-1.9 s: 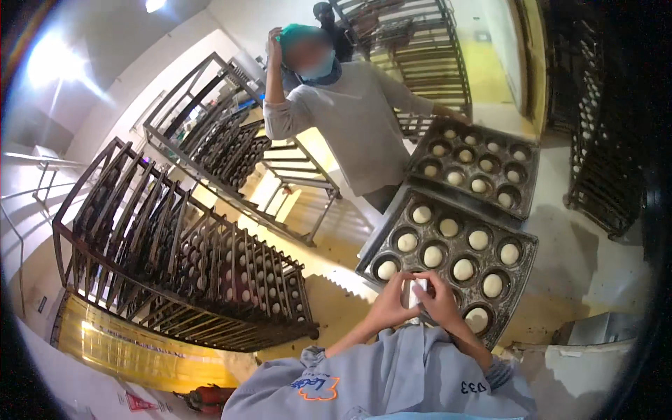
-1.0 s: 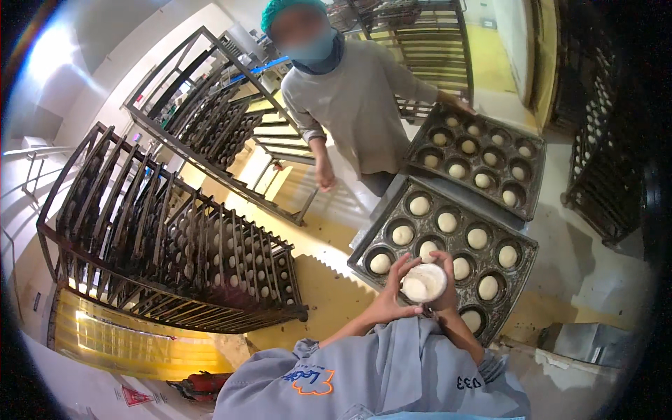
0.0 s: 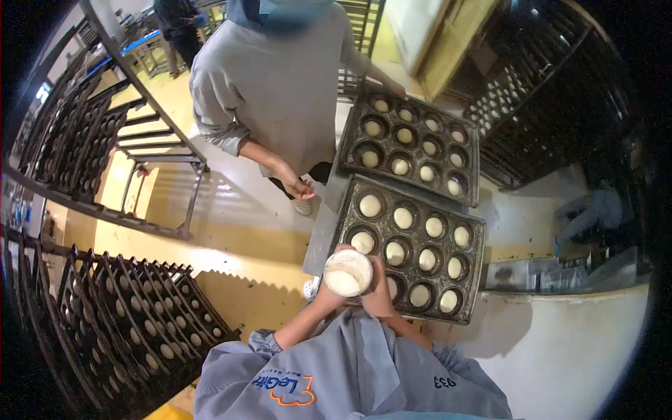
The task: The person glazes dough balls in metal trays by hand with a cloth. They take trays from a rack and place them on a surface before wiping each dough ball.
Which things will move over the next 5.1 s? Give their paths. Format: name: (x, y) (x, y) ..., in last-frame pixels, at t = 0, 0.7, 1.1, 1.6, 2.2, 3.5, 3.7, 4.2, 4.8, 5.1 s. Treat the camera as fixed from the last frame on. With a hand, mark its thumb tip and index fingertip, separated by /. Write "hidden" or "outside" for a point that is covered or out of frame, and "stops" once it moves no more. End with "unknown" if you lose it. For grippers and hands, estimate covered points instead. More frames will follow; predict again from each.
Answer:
cloth-covered round dough press: (348, 274) (314, 246) (345, 246) (361, 252) (410, 294) (413, 273) (423, 276) (438, 296) (487, 290) (482, 307)
metal tray of dough balls: (411, 253) (411, 253) (411, 253) (411, 253) (411, 253) (411, 253) (411, 253) (411, 253) (411, 253) (396, 251)
left hand: (364, 281)/(358, 259) (324, 252)/(326, 238) (355, 252)/(356, 249) (374, 265)/(375, 252) (415, 278)/(439, 275) (423, 272)/(400, 252) (435, 284)/(413, 255) (415, 273)/(427, 272) (414, 297)/(418, 269) (321, 269)/(308, 267)
right hand: (348, 281)/(361, 258) (323, 266)/(329, 260) (352, 264)/(359, 257) (593, 297)/(596, 288) (418, 305)/(415, 309) (428, 249)/(419, 257) (450, 246)/(440, 256) (439, 301)/(446, 297) (500, 269)/(496, 273) (476, 290)/(480, 289)

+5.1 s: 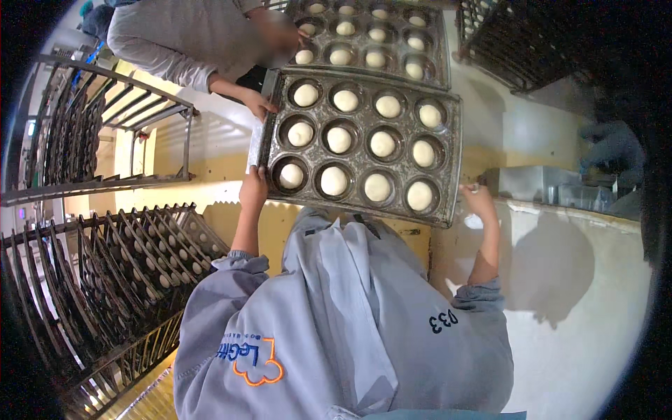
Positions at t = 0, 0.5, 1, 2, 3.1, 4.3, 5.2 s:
cloth-covered round dough press: (474, 212) (452, 196) (459, 190) (459, 138) (314, 12) (391, 22) (432, 39)
metal tray of dough balls: (360, 143) (307, 136) (263, 128) (263, 128) hidden hidden hidden
metal tray of dough balls: (362, 35) (362, 35) (362, 35) (365, 39) (348, 44) (368, 76) (365, 81)
left hand: (263, 168)/(255, 169) (212, 184)/(207, 186) (354, 121)/(354, 97) (380, 106)/(372, 85) (281, 63)/(271, 61) (264, 64)/(263, 70) (265, 67)/(261, 75)
right hand: (463, 188)/(471, 188) (449, 164)/(444, 161) (502, 180)/(484, 174) (494, 121)/(485, 130) outside/(327, 0) (400, 10)/(402, 22) (436, 23)/(432, 30)

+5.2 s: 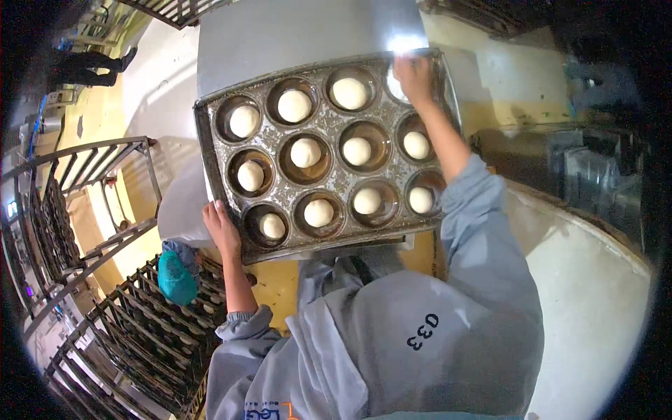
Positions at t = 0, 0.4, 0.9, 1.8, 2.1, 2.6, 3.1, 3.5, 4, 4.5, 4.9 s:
cloth-covered round dough press: (399, 81) (402, 82) (406, 83) (390, 140) (358, 148) (310, 143) (309, 164) (304, 160) (244, 174) (248, 178) (260, 233)
metal tray of dough balls: (330, 153) (328, 154) (328, 153) (332, 153) (332, 150) (316, 153) (314, 163) (300, 169) (278, 173) (275, 177) (279, 170)
left hand: (218, 205)/(218, 205) (220, 202)/(219, 205) (221, 201)/(218, 203) (229, 199)/(220, 201) (230, 198)/(223, 201) (236, 195)/(227, 197) (237, 193)/(228, 192) (237, 191)/(230, 192) (225, 193)/(229, 191) (219, 195)/(228, 191) (220, 197)/(229, 191)
right hand: (399, 52)/(396, 64) (415, 53)/(415, 72) (431, 56)/(431, 75) (403, 111)/(407, 140) (354, 132)/(365, 149) (319, 111)/(329, 136) (297, 146)/(306, 158) (307, 127)/(316, 146) (239, 146)/(261, 157) (228, 149)/(246, 161) (252, 235)/(266, 233)

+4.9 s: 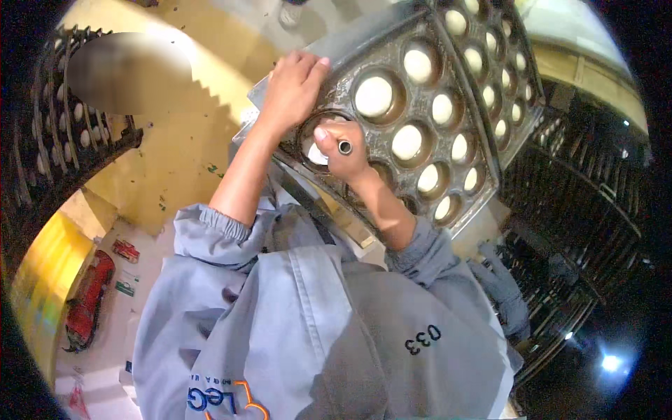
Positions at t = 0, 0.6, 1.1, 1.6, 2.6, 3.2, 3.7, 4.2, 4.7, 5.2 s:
cloth-covered round dough press: (324, 147) (370, 187) (399, 212) (391, 212) (409, 238) (445, 260) (462, 268) (426, 281) (161, 390) (117, 337)
metal tray of dough balls: (407, 133) (402, 153) (381, 140) (368, 123) (373, 125) (378, 129) (415, 157) stops
left hand: (324, 65)/(319, 66) (314, 55)/(308, 58) (303, 47)/(298, 57) (288, 37)/(278, 41) (297, 41)/(282, 46) (304, 41)/(290, 37) (440, 287)/(498, 266) (396, 307)/(463, 242) outside/(54, 308) (133, 339)/(124, 290)
right hand: (317, 140)/(324, 152) (360, 190)/(360, 194) (393, 217)/(387, 218) (387, 208)/(380, 204) (414, 233)/(407, 230) (463, 268)/(459, 267) (475, 251)/(469, 261) (445, 248)/(444, 223) (211, 386)/(212, 360) (150, 370)/(159, 358)

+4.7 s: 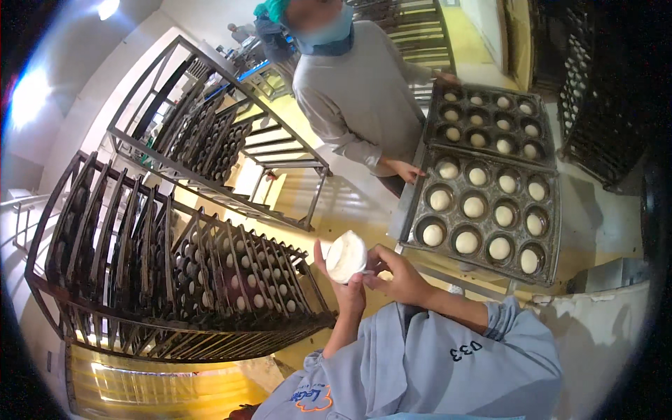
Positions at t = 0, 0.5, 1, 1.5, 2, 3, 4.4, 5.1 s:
cloth-covered round dough press: (346, 258) (327, 299) (292, 316) (295, 352) (350, 361) (358, 382) (441, 304) (567, 214)
left hand: (359, 278)/(321, 242) (335, 299)/(339, 283) (305, 336)/(297, 307) (308, 360)/(269, 335) (379, 361)/(336, 335) (343, 385)/(367, 346) (461, 317)/(436, 282) (575, 213)/(556, 185)
right hand: (366, 278)/(369, 266) (337, 310)/(345, 306) (326, 335)/(324, 333) (328, 369)/(322, 363) (362, 342)/(371, 346) (384, 381)/(379, 375) (480, 307)/(465, 286) (584, 227)/(580, 215)

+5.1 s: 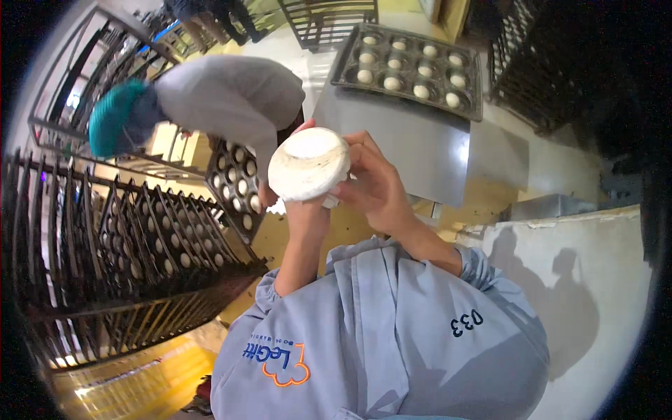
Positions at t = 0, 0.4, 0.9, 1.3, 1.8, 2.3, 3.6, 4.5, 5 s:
cloth-covered round dough press: (309, 166) (410, 128) (412, 147) (430, 119) (410, 123) (425, 123) (393, 106) (416, 108) (408, 118)
left hand: (331, 163)/(311, 127) (415, 125)/(412, 111) (417, 142)/(416, 135) (423, 110)/(420, 109) (407, 118)/(409, 113) (426, 119)/(432, 113) (398, 98)/(395, 100) (413, 111)/(410, 112) (404, 112)/(400, 109)
right hand: (340, 183)/(338, 164) (433, 124)/(426, 127) (429, 144)/(427, 148) (461, 118)/(453, 124) (428, 120)/(423, 118) (440, 129)/(428, 118) (468, 115)/(459, 105) (436, 143)/(443, 128) (429, 162)/(432, 154)

